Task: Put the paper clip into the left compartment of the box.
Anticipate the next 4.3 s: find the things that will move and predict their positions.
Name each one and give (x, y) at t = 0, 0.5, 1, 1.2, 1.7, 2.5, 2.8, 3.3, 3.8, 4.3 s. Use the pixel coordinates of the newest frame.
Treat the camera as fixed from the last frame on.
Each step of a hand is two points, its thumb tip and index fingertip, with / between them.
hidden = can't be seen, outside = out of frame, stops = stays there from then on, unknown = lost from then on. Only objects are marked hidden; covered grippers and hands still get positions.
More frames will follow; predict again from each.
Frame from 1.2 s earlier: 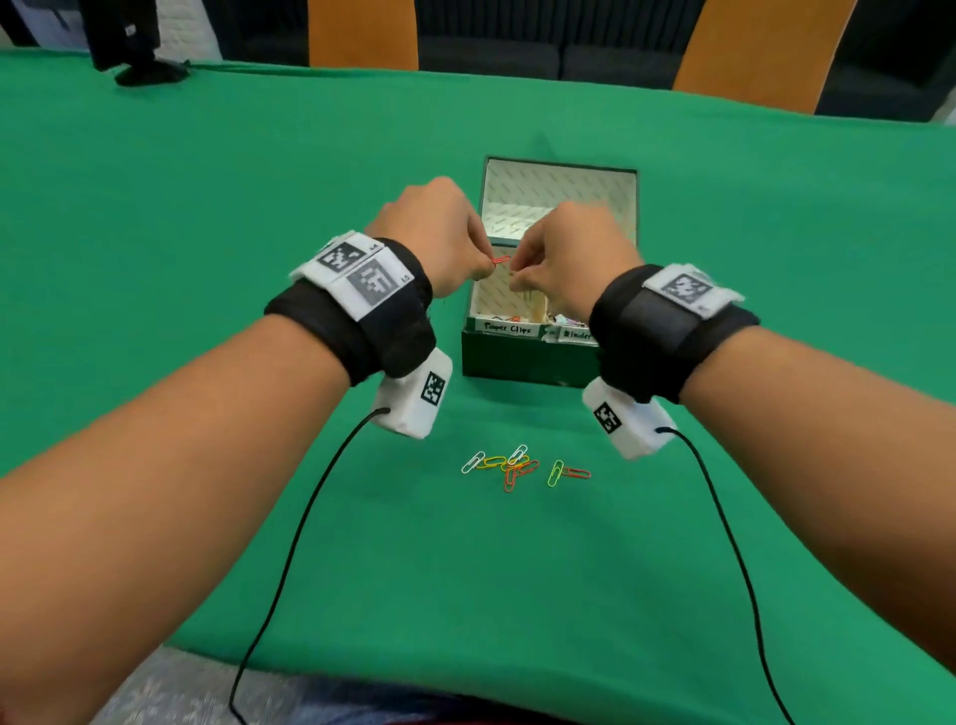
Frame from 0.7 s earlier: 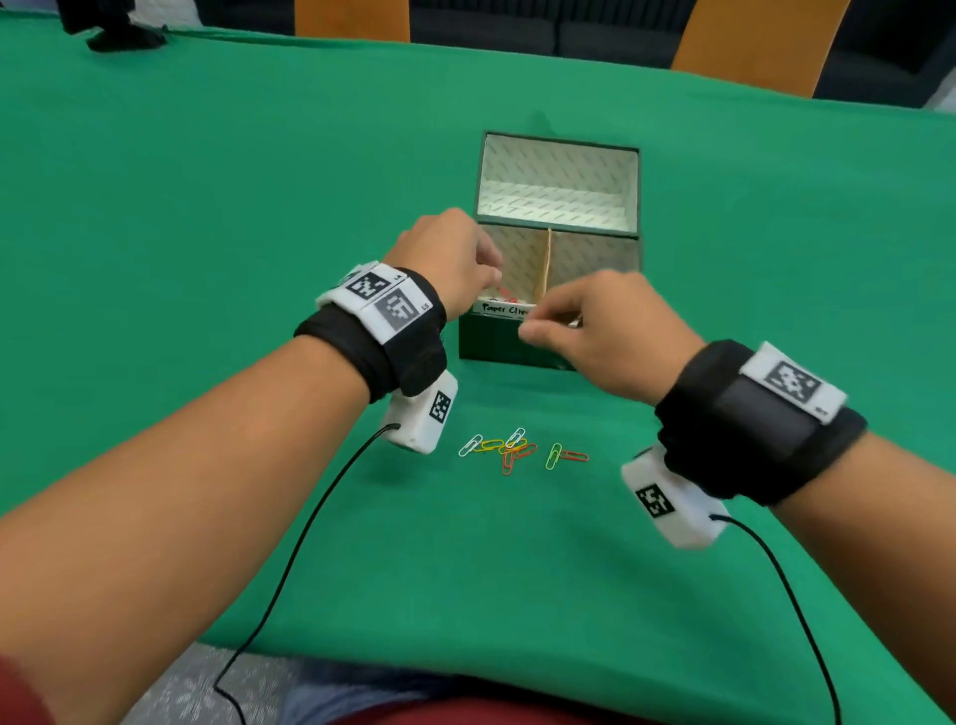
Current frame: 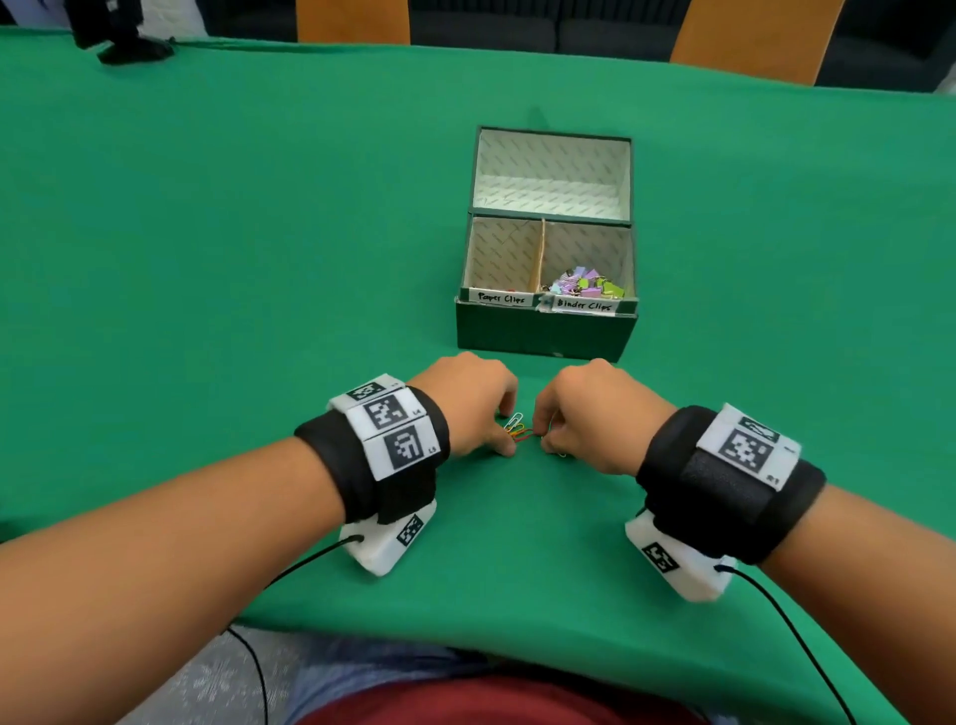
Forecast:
yellow paper clip: (538, 443) (538, 443) (538, 443) (538, 443) (538, 443) (538, 443) (536, 447) (518, 453) (513, 325) hidden
bunch of colored paper clips: (517, 429) (512, 430) (519, 431) (537, 413) (512, 217) hidden hidden hidden hidden hidden
white paper clip: hidden hidden hidden (451, 427) (476, 214) hidden hidden hidden hidden hidden
left hand: (520, 452)/(507, 412) (477, 422)/(489, 416) (464, 417)/(484, 415) (467, 410)/(485, 405) (473, 227)/(484, 215) (523, 307)/(532, 301) (483, 433)/(478, 404) (463, 425)/(484, 414) (463, 427)/(490, 412) (471, 260)/(471, 257)
right hand: (550, 444)/(538, 436) (516, 450)/(504, 408) (539, 431)/(522, 433) (554, 417)/(542, 417) (529, 222)/(513, 224) (528, 444)/(538, 418) (538, 467)/(532, 441) (527, 458)/(526, 448) (525, 342)/(512, 347) (499, 247)/(505, 256)

